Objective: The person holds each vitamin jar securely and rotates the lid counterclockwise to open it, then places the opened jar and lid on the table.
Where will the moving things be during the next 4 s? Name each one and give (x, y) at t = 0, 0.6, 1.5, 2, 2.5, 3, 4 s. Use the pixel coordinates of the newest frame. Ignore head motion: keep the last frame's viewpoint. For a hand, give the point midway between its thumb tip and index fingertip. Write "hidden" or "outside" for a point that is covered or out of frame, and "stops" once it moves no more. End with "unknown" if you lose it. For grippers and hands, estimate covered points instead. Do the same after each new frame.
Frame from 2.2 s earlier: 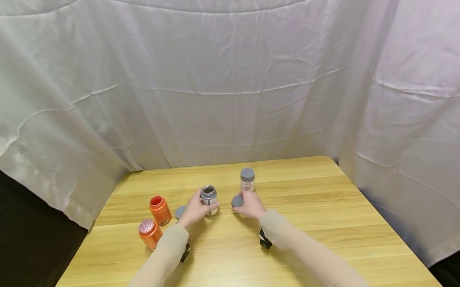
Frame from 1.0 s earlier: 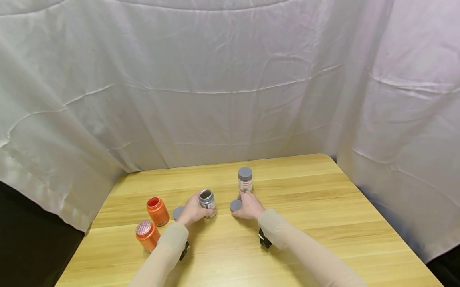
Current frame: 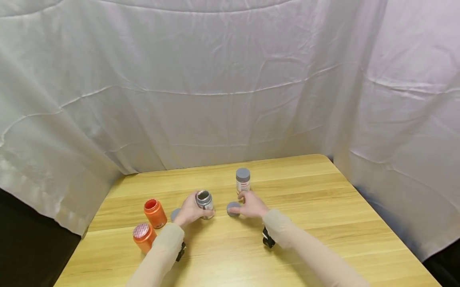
white-labeled gray vitamin jar with foil seal: (243, 187) (243, 187) (243, 187) (243, 187) (243, 187) (245, 187) (253, 194)
gray jar lid: (243, 174) (243, 174) (243, 174) (243, 174) (243, 174) (243, 175) (251, 182)
left hand: (212, 204) (211, 176) (230, 157) (242, 160) (240, 169) (242, 174) (257, 188)
right hand: (235, 204) (243, 191) (266, 177) (275, 177) stops

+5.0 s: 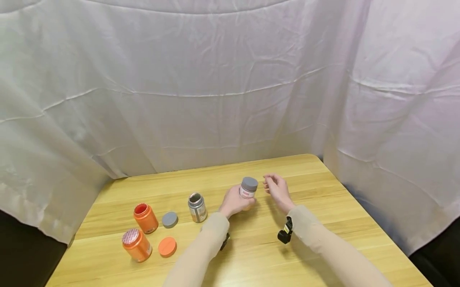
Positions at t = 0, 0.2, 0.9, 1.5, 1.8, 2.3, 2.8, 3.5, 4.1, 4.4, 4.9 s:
white-labeled gray vitamin jar with foil seal: (247, 194) (246, 192) (241, 197) (239, 199) (239, 199) (240, 199) (242, 200) (242, 201) (242, 206) (240, 209) (242, 214)
gray jar lid: (249, 184) (251, 183) (248, 189) (245, 194) (245, 194) hidden hidden (251, 194) (250, 196) (248, 198) (249, 204)
left hand: (254, 196) (253, 196) (245, 201) (241, 204) (241, 203) (242, 203) (244, 205) (245, 209) (248, 209) (246, 213) (248, 216)
right hand: (267, 177) (266, 175) (255, 178) (245, 187) (244, 188) (245, 189) (248, 190) (247, 193) (246, 197) (244, 201) (244, 202)

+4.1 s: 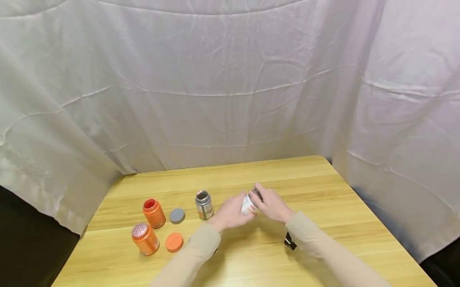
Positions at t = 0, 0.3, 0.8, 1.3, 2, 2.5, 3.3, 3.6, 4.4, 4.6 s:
white-labeled gray vitamin jar with foil seal: (248, 205) (246, 208) (249, 213) stops
gray jar lid: (257, 195) (254, 198) (256, 204) stops
left hand: (255, 209) (252, 212) (254, 216) stops
right hand: (252, 196) (251, 201) (250, 201) (252, 201) (254, 207) (253, 210) (255, 213) (253, 209) (253, 203) (253, 203)

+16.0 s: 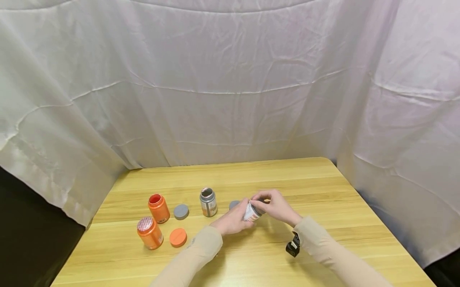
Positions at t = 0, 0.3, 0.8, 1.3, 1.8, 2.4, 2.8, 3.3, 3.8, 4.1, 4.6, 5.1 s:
white-labeled gray vitamin jar with foil seal: (251, 212) (251, 212) (251, 212) (251, 211) (251, 212) (251, 213) (250, 213) (250, 213) (251, 212) (251, 211) (250, 213) (233, 217)
gray jar lid: (259, 206) (259, 206) (259, 205) (259, 204) (259, 205) (259, 205) (259, 206) (259, 204) (259, 204) (261, 204) (265, 199) (256, 205)
left hand: (257, 214) (256, 215) (256, 215) (256, 215) (256, 215) (257, 215) (257, 215) (256, 215) (256, 214) (256, 215) (256, 216) (241, 217)
right hand: (252, 203) (254, 200) (257, 204) (257, 204) (258, 206) (255, 205) (253, 204) (256, 202) (257, 203) (258, 206) (263, 201) (255, 207)

